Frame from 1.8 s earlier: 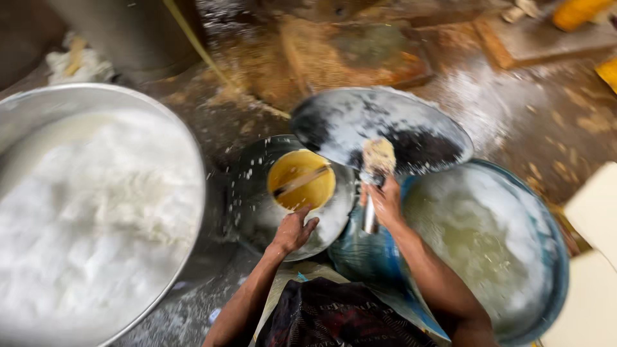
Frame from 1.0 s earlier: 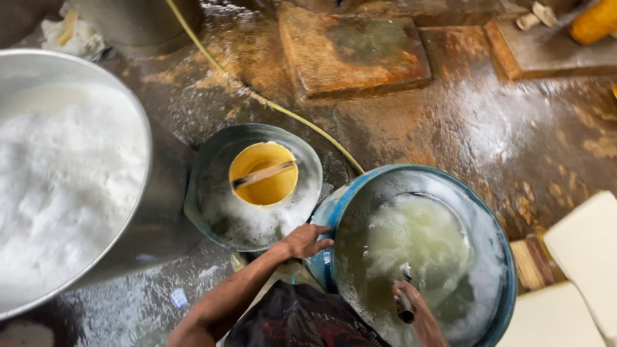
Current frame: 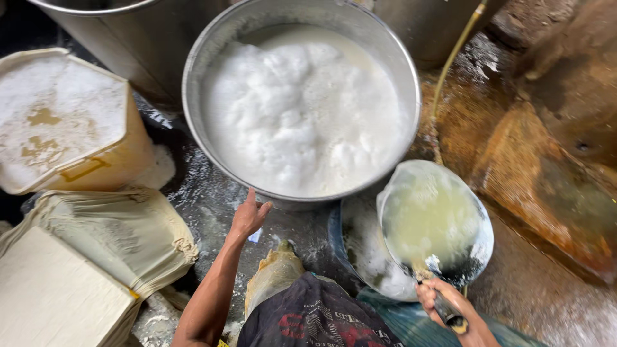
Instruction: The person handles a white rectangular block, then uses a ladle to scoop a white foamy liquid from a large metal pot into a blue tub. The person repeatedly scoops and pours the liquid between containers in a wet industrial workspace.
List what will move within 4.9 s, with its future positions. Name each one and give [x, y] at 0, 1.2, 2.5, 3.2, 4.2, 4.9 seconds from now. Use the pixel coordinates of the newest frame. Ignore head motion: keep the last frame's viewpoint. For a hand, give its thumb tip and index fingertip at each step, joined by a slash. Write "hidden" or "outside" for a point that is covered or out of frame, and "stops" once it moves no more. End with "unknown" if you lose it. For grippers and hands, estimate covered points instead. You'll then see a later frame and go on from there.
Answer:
wide metal ladle with short handle: [434, 227] [322, 62] [312, 94] [353, 107] [261, 95] [350, 109]
left hand: [271, 205]/[251, 187] [236, 199]/[208, 193] [240, 187]/[206, 180] [242, 191]/[208, 184] [234, 203]/[201, 195] [238, 190]/[206, 182]
right hand: [427, 281]/[419, 286] [334, 73]/[337, 73] [321, 101]/[329, 76] [362, 130]/[362, 132] [270, 101]/[271, 83] [363, 119]/[368, 109]

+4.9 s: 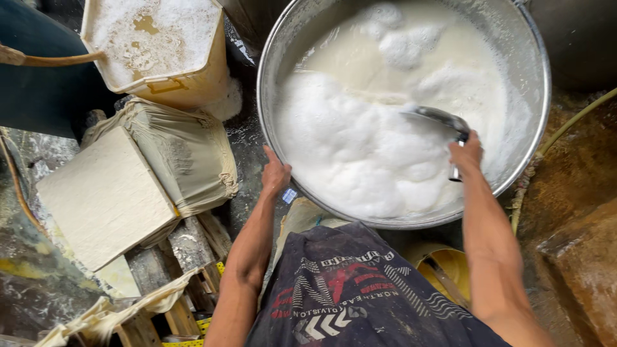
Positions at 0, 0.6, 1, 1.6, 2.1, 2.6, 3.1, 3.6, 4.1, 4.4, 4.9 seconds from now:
wide metal ladle with short handle: [442, 123] [425, 108] [365, 40] [365, 79] [434, 115] [433, 132] [370, 47] [347, 74] [409, 104] [447, 121] [417, 101]
left hand: [287, 166]/[260, 146] [284, 172]/[258, 151] [278, 177]/[251, 158] [277, 175]/[251, 156] [286, 167]/[259, 146] [285, 170]/[259, 149] [277, 176]/[250, 157] [276, 177]/[249, 158] [287, 162]/[259, 144] [291, 158]/[263, 140] [286, 166]/[259, 148]
right hand: [451, 142]/[463, 131] [424, 137]/[423, 140] [383, 66]/[385, 63] [375, 91]/[385, 73] [443, 133]/[458, 117] [438, 161]/[440, 159] [386, 76]/[387, 75] [360, 85]/[366, 70] [416, 115]/[428, 96] [457, 143]/[465, 134] [416, 132]/[415, 133]

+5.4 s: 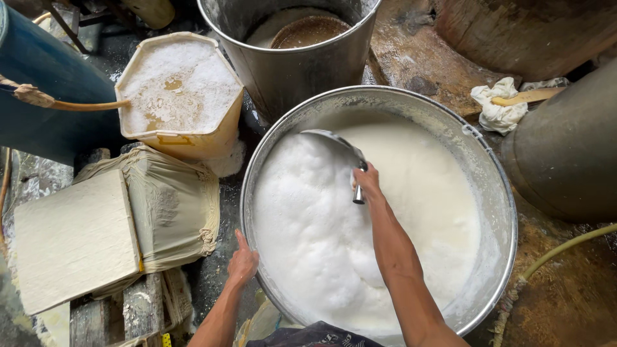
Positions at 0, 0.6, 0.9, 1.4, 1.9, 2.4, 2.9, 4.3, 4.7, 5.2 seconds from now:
wide metal ladle with short handle: [337, 152] [357, 196] [391, 226] [394, 250] [348, 161] [332, 183] [376, 225] outside outside outside
left hand: [256, 253]/[233, 230] [259, 246]/[238, 224] [263, 247]/[242, 223] [259, 251]/[239, 226] [251, 254]/[229, 231] [249, 255]/[228, 231] [260, 245]/[238, 220] outside outside outside
right hand: [354, 170]/[357, 163] [368, 211]/[382, 190] [404, 247]/[419, 233] [399, 281]/[404, 276] [358, 188]/[361, 184] [343, 196]/[350, 182] [382, 242]/[393, 228] outside outside outside

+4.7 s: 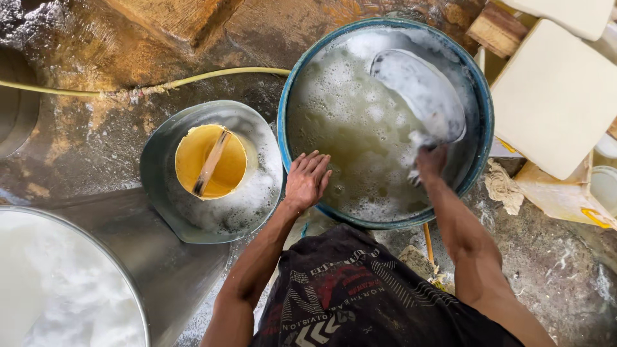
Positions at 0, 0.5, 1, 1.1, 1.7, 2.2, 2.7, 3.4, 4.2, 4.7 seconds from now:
wide metal ladle with short handle: [420, 98] [377, 112] [338, 89] [310, 96] [145, 220] [43, 252] [284, 71] [388, 104] [305, 92] [160, 182]
left hand: [328, 173]/[328, 156] [323, 175]/[319, 154] [208, 226]/[183, 218] [189, 248]/[161, 244] [155, 302]/[138, 307] [130, 296]/[118, 306] [228, 185]/[206, 168] [332, 166]/[327, 141] [180, 236]/[150, 239] [142, 282]/[118, 290]
right hand: [422, 145]/[428, 146] [378, 160]/[380, 164] [385, 140]/[387, 148] [363, 140]/[366, 147] [203, 216]/[209, 217] [111, 231]/[111, 230] [302, 128]/[300, 126] [375, 147]/[373, 151] [350, 137]/[354, 145] [215, 188]/[221, 188]

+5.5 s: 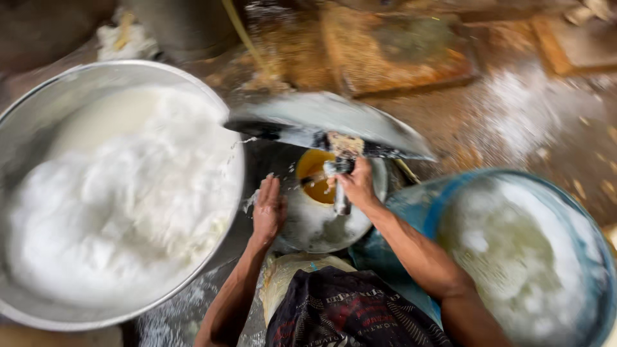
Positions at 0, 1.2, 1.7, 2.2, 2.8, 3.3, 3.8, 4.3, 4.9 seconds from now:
wide metal ladle with short handle: [330, 130] [496, 247] [455, 197] [305, 170] [221, 109] [118, 119] [75, 183] [103, 198] [178, 144]
left hand: [285, 198]/[278, 179] [425, 251]/[435, 229] [280, 234]/[263, 216] [179, 279]/[152, 274] [160, 289]/[133, 313] [170, 307]/[141, 328] [168, 315]/[140, 337] [162, 310]/[129, 333] [154, 297]/[117, 323]
right hand: [341, 172]/[341, 165] [479, 283]/[484, 300] [465, 250]/[460, 258] [333, 209]/[335, 215] [258, 141]/[261, 142] [148, 123]/[151, 122] [97, 175]/[99, 169] [122, 192]/[108, 174] [202, 143]/[198, 132]

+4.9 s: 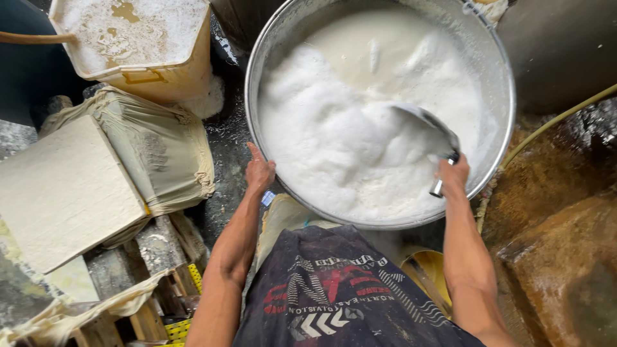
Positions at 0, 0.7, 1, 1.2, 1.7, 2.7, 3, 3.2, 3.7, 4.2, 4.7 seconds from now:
wide metal ladle with short handle: [429, 130] [397, 78] [351, 42] [327, 50] [352, 87] [406, 133] [375, 76] [348, 45] [339, 76] [402, 112] [423, 151]
left hand: [273, 160]/[245, 138] [265, 170]/[241, 153] [263, 174]/[237, 158] [261, 176]/[236, 161] [267, 166]/[241, 147] [269, 166]/[243, 147] [263, 169]/[238, 151] [260, 170]/[234, 154] [259, 172]/[233, 154] [269, 162]/[242, 144] [272, 164]/[244, 144]
right hand: [439, 156]/[449, 147] [391, 109]/[389, 118] [363, 68]/[364, 72] [343, 65]/[352, 62] [359, 102]/[375, 82] [404, 160]/[405, 159] [380, 105]/[381, 105] [363, 73]/[365, 69] [355, 89]/[364, 70] [409, 128]/[425, 109] [433, 180]/[440, 172]

